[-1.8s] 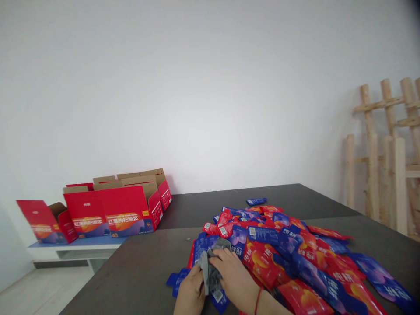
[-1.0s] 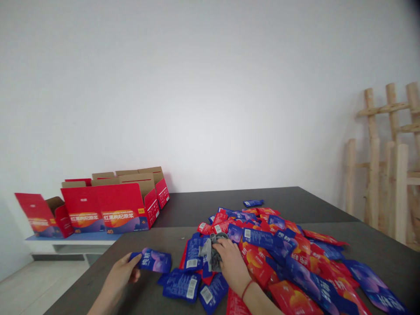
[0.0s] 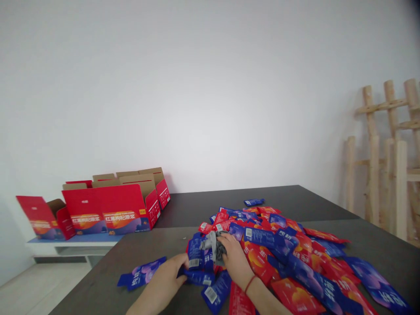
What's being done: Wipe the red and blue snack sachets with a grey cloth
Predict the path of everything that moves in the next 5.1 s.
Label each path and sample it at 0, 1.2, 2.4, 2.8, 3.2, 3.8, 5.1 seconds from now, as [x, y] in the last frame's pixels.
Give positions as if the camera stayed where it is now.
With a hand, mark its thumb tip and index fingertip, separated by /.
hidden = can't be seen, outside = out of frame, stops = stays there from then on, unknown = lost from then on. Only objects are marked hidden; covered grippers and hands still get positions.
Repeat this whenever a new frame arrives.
grey cloth: [215, 245] [210, 250] [205, 251] [221, 229] [208, 246] [216, 241] [218, 229]
blue sachet: [199, 277] [206, 268] hidden [205, 249] [184, 249] [159, 248] [146, 260]
blue sachet: [195, 251] [195, 251] [195, 251] [195, 251] [195, 251] [195, 251] [208, 248]
left hand: [182, 278]/[188, 273] [208, 253]/[206, 258] unknown
right hand: [228, 256]/[215, 241] [224, 255]/[213, 247] [220, 256]/[204, 245] [232, 239]/[222, 224] [218, 252]/[207, 250] [227, 245]/[216, 236] [226, 233]/[217, 222]

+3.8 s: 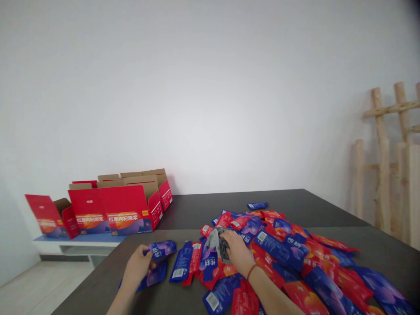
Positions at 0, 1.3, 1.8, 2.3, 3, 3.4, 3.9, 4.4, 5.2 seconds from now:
grey cloth: [219, 244] [221, 232] [229, 259] [208, 264] [212, 261] [206, 299] [221, 269] [233, 257] [228, 253]
blue sachet: [161, 250] [149, 261] stops
blue sachet: [182, 262] [211, 253] [220, 275] [214, 283] [206, 295] outside [217, 295] [223, 287] [221, 290]
left hand: [151, 251]/[153, 253] [209, 247]/[209, 241] [215, 256]/[216, 254] [212, 254]/[215, 251] [208, 290]/[207, 290] [206, 300]/[205, 303] [222, 278]/[217, 284] [216, 279]/[218, 285] [205, 294]/[208, 288]
right hand: [229, 249]/[219, 240] [229, 236]/[220, 225] [244, 266]/[231, 264] [225, 280]/[209, 268] [228, 266]/[210, 249] outside/[207, 313] [229, 272]/[219, 253] [240, 252]/[235, 245] [236, 262]/[231, 254]

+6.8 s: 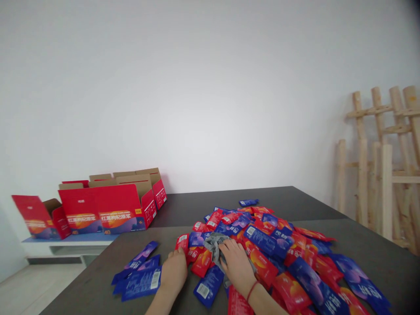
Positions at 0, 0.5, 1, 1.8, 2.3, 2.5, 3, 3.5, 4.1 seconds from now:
grey cloth: [216, 247] [224, 237] [220, 252] [220, 238] [216, 239] [221, 234] [211, 234] [209, 234] [209, 230]
red sachet: [182, 245] [206, 256] [206, 270] [208, 249] [202, 249] [206, 247] [200, 248] stops
left hand: [179, 261]/[182, 254] [199, 258]/[203, 258] [204, 273]/[207, 272] [205, 256]/[212, 248] [207, 243]/[210, 248] [206, 243]/[209, 245] [198, 253]/[209, 249] [207, 247]/[208, 239] [197, 250]/[203, 240]
right hand: [222, 257]/[218, 251] [226, 240]/[221, 233] [218, 258]/[216, 254] [223, 239]/[217, 234] [211, 247]/[206, 242] [222, 236]/[217, 233] [208, 245]/[203, 242] [203, 246]/[200, 243] [208, 232]/[204, 228]

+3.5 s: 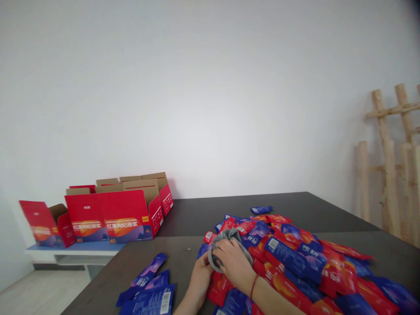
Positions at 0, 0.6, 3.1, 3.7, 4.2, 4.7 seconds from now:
grey cloth: [223, 247] [223, 242] [234, 274] [227, 246] [232, 245] [226, 250]
red sachet: [214, 264] [211, 265] [174, 264] stops
blue sachet: [203, 249] [203, 249] [212, 254] [218, 261] [220, 261] [212, 256]
left hand: [222, 262]/[221, 252] [211, 265]/[217, 254] [205, 243]/[209, 250] [220, 260]/[217, 261] [213, 255]/[208, 258] [209, 253]/[204, 256]
right hand: [217, 260]/[213, 257] [223, 244]/[217, 239] [239, 288]/[233, 282] [233, 251]/[224, 242] [242, 256]/[233, 250] [232, 264]/[224, 258]

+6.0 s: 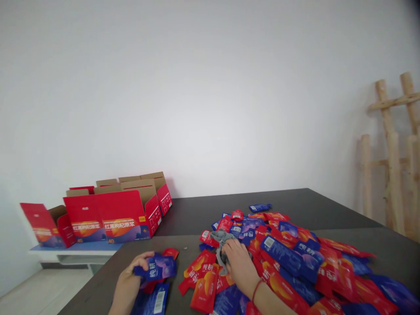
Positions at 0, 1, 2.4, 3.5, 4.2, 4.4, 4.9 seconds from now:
grey cloth: [222, 247] [222, 246] [221, 237] [230, 237] [226, 245] stops
blue sachet: [157, 267] [160, 279] stops
red sachet: [205, 290] hidden [204, 248] [212, 246] [177, 245] [155, 259] [157, 271]
right hand: [230, 260]/[222, 255] [231, 257]/[224, 255] [220, 246]/[216, 243] [235, 246]/[228, 243] [230, 259]/[225, 259] stops

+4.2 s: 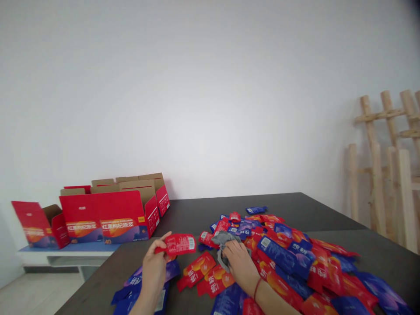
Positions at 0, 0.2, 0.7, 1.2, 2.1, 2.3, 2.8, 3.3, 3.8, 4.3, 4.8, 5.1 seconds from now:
grey cloth: [224, 246] [224, 246] [225, 249] [224, 244] [230, 241] [229, 252] [225, 244] [236, 240] [230, 250] [221, 256] [232, 251] [232, 250]
red sachet: [177, 245] [156, 259] [161, 271] stops
red sachet: [197, 270] [197, 270] [197, 270] [206, 256] [224, 257] [217, 257] [212, 249] [219, 250] [207, 250] [201, 258] [166, 262] [148, 264]
left hand: [168, 252]/[162, 251] [145, 268]/[141, 267] [138, 279]/[147, 278] [195, 264]/[199, 261] [220, 262]/[219, 261] [223, 262]/[220, 261] [215, 254]/[213, 251] [205, 255]/[212, 251] [197, 249]/[200, 253] [205, 252]/[201, 255] unknown
right hand: [228, 260]/[223, 259] [228, 261]/[222, 259] [227, 261]/[223, 259] [231, 253]/[225, 252] [232, 249]/[224, 241] [222, 264]/[215, 257] [221, 251]/[214, 243] [238, 237]/[230, 228] [227, 259]/[220, 254] [212, 266]/[204, 252] [238, 262]/[227, 249] [240, 264]/[228, 251]

